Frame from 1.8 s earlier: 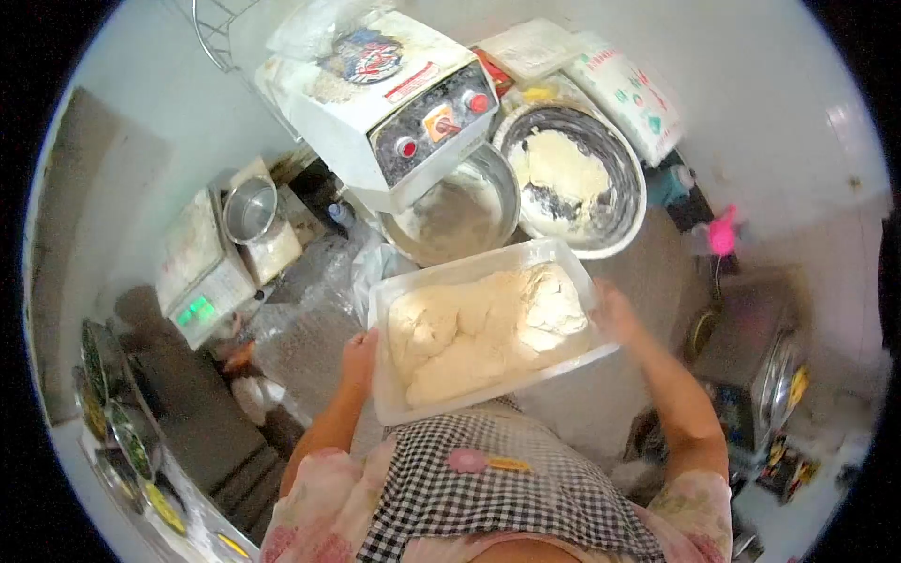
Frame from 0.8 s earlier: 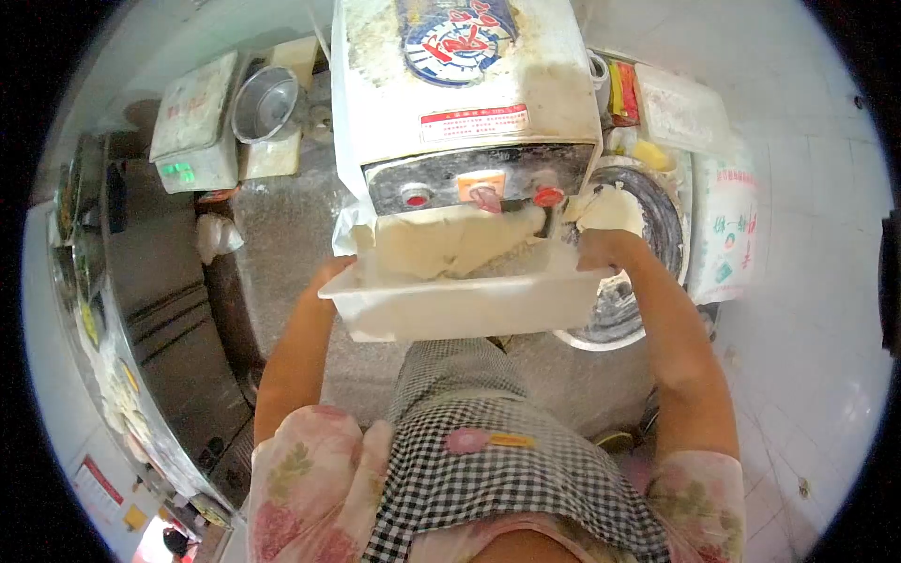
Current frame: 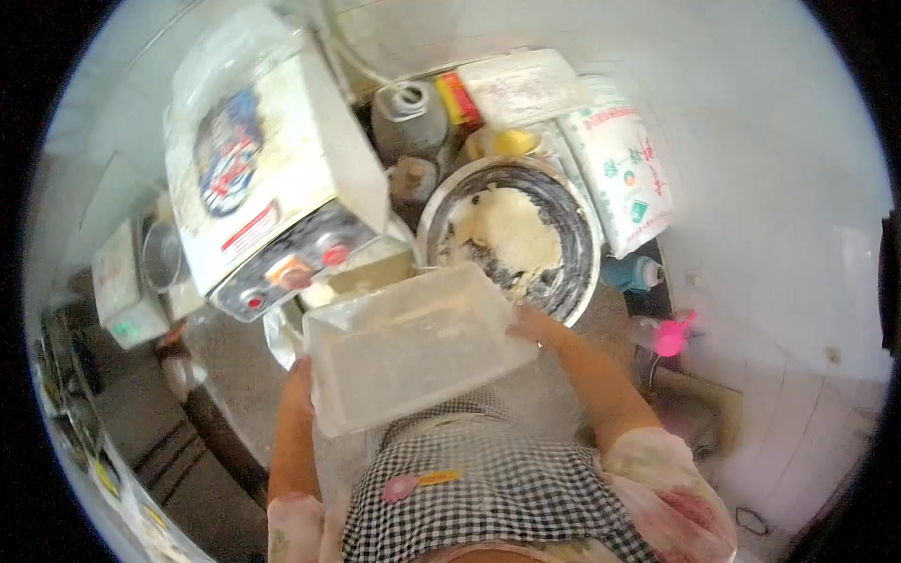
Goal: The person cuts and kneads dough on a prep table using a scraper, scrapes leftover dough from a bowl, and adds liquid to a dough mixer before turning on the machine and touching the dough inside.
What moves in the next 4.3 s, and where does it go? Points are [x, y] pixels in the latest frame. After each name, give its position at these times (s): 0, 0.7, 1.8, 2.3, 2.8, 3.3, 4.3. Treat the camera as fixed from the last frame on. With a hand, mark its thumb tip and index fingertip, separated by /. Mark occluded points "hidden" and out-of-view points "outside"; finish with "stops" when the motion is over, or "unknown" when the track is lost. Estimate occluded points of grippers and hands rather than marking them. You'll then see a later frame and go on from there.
translucent white plastic tub: [418, 348] [567, 156] hidden hidden hidden hidden hidden
left hand: [306, 356]/[318, 356] [371, 457]/[365, 447] outside outside [169, 555]/[165, 556] [171, 558]/[172, 559] [179, 554]/[171, 553]
right hand: [512, 332]/[514, 315] [618, 235]/[609, 239] [186, 506]/[182, 501] [155, 521]/[156, 521] [157, 539]/[153, 540] [140, 534]/[131, 525] [178, 552]/[168, 551]

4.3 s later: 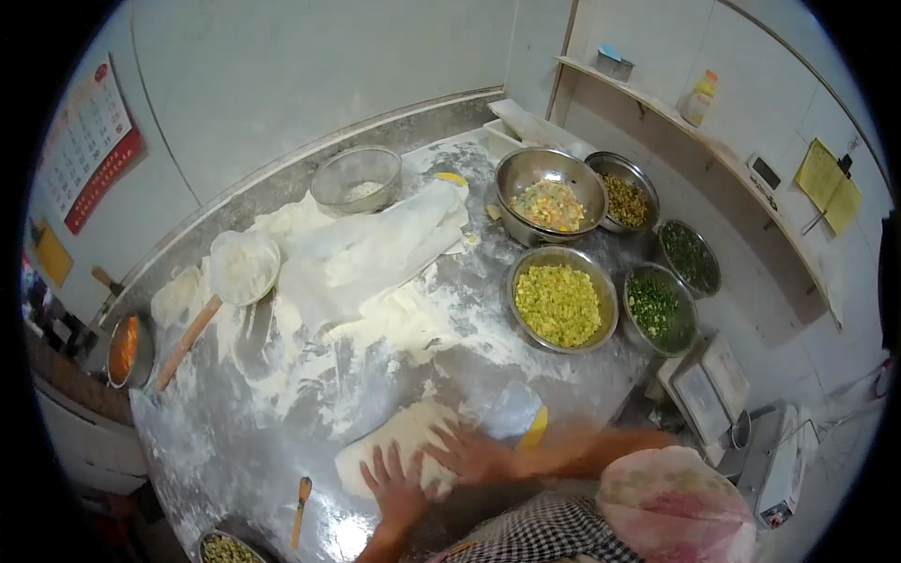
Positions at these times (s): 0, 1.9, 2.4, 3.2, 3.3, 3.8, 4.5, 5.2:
round mound of white dough: [401, 450] [403, 438] [407, 443] [397, 458] [398, 462] [405, 452] [401, 476] [396, 460]
dough scraper with yellow handle: [517, 418] [517, 418] [517, 418] [511, 429] [504, 429] [500, 393] [440, 512] [499, 416]
crumpled thin plastic bag: [574, 148] [572, 126] hidden hidden hidden hidden hidden hidden
left hand: [435, 479]/[417, 451] [457, 459]/[435, 457] [460, 458]/[431, 460] [467, 498]/[443, 486] [441, 506]/[414, 494] [391, 476]/[349, 476] [391, 473]/[384, 459] [349, 428]/[332, 417]
right hand: [448, 479]/[425, 443] [577, 99]/[574, 102] [515, 122]/[505, 119] [533, 447]/[521, 440] [530, 441]/[519, 435] [489, 384]/[487, 371] [468, 502]/[452, 506] [501, 410]/[497, 406]

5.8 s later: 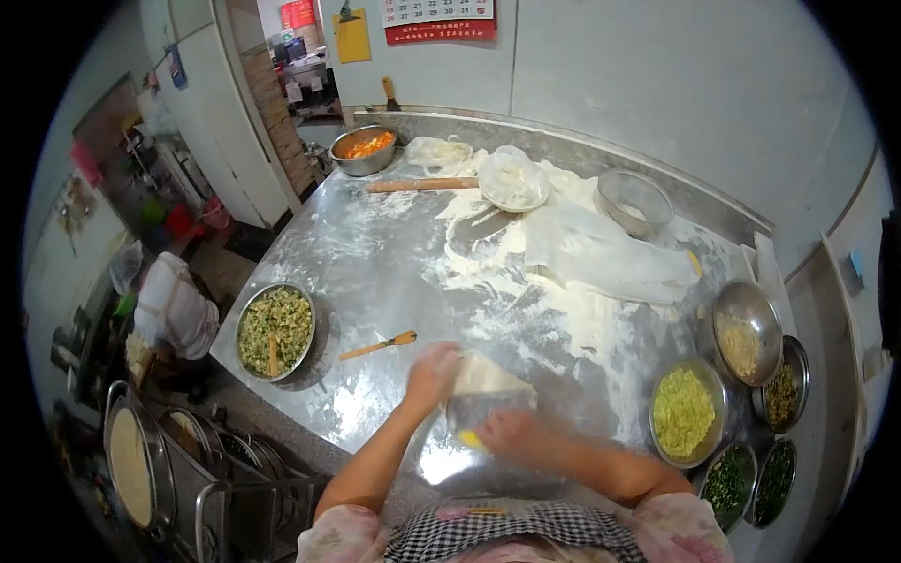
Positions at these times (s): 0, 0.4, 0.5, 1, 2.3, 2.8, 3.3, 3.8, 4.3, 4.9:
round mound of white dough: [483, 383] [491, 407] [491, 407] [491, 407] [490, 402] [479, 417] [472, 409] outside outside outside
dough scraper with yellow handle: [481, 419] [604, 395] [602, 405] [597, 415] [596, 410] [552, 443] [475, 452] outside outside hidden
left hand: [458, 366]/[458, 358] [504, 310]/[502, 308] [510, 255]/[506, 252] [513, 195]/[510, 185] [529, 368]/[531, 345] [465, 455]/[487, 428] [448, 433]/[473, 423] outside unknown
right hand: [498, 438]/[493, 431] [607, 393]/[609, 391] [613, 402]/[615, 402] [607, 407]/[612, 406] [608, 404]/[610, 401] [561, 441]/[565, 436] [473, 458]/[475, 454] outside unknown

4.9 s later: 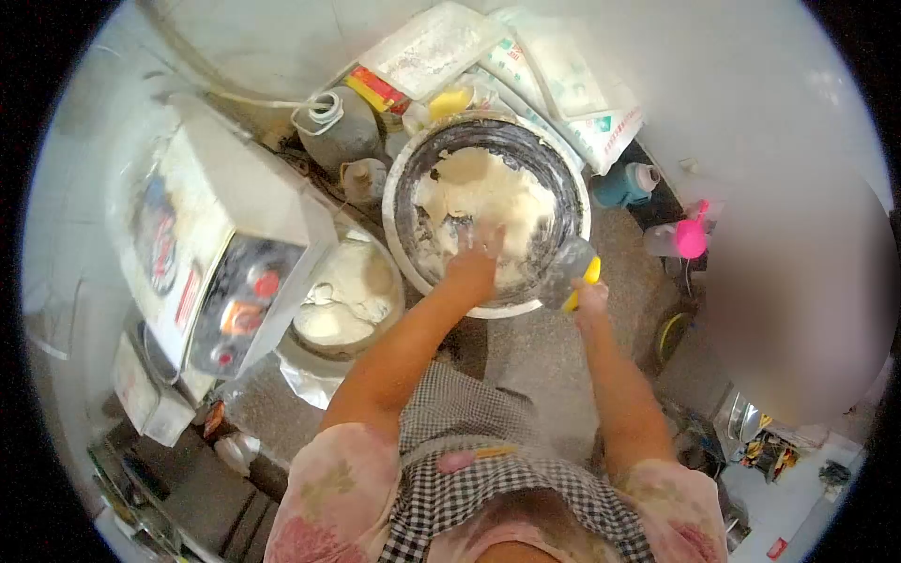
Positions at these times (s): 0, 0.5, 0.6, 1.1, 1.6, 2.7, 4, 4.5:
dough scraper with yellow handle: [570, 276] [557, 231] [555, 210] [507, 155] [516, 178] [458, 151] [446, 172] [436, 165]
left hand: [489, 277]/[503, 234] [426, 254]/[404, 240] [422, 253]/[396, 242] [425, 263]/[411, 250] [428, 260]/[416, 250] [432, 260]/[420, 253] stops
right hand: [571, 283]/[574, 283] [560, 225]/[566, 217] [556, 202]/[561, 194] [510, 149]/[509, 146] [517, 176]/[518, 171] [466, 150]/[461, 147] [457, 170]/[461, 167] [441, 168]/[437, 165]

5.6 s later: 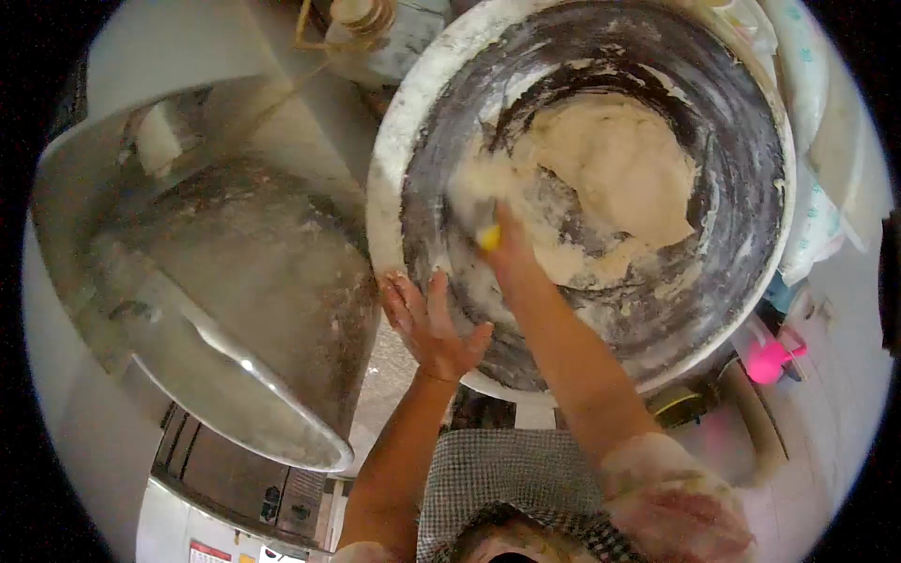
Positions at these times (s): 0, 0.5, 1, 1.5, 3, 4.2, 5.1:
translucent white plastic tub: [849, 148] [849, 148] [849, 148] [849, 148] [665, 241] [637, 195] [637, 195]
dough scraper with yellow handle: [480, 225] [580, 258] [568, 261] [579, 275] stops
left hand: [485, 315]/[437, 272] [485, 306]/[445, 267] [629, 427]/[615, 358] [497, 476]/[497, 452] [607, 418]/[596, 395] [582, 436]/[576, 415] [420, 501]/[416, 498]
right hand: [492, 216]/[498, 210] [593, 312]/[598, 291] [744, 548]/[718, 467] [679, 435]/[702, 399] [822, 247]/[813, 217] [724, 420]/[727, 396] [250, 351]/[243, 325]

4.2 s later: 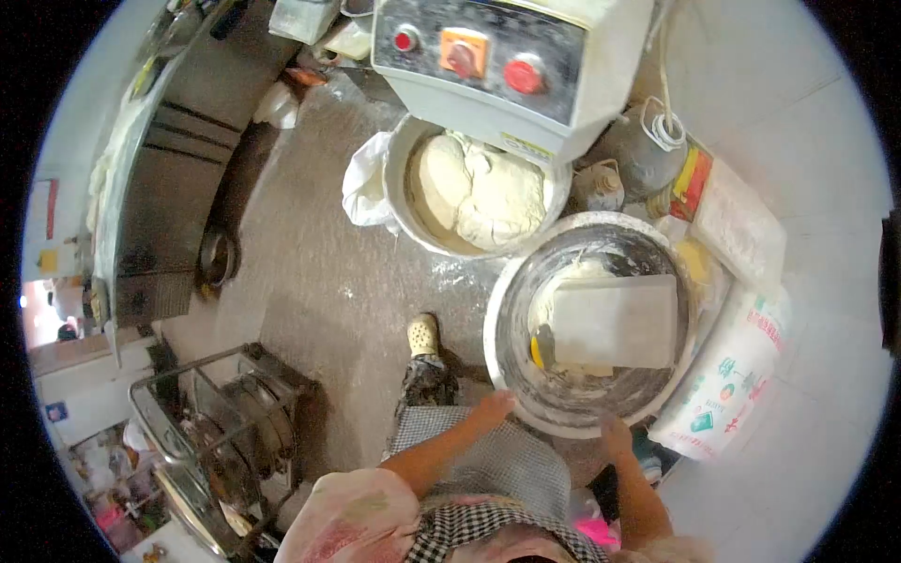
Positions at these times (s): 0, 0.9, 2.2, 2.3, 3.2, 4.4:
small steel bowl of liquid: hidden hidden [371, 9] [371, 15] [312, 182] [285, 216]
left hand: [512, 401]/[510, 393] [291, 392]/[295, 386] [361, 4]/[373, 12] [366, 6]/[376, 14] [274, 179]/[278, 186] [277, 229]/[287, 235]
right hand: [604, 429]/[608, 419] [450, 187]/[458, 179] [478, 183]/[484, 185] [483, 195]/[488, 196] [368, 196]/[371, 192] [354, 167]/[351, 172]

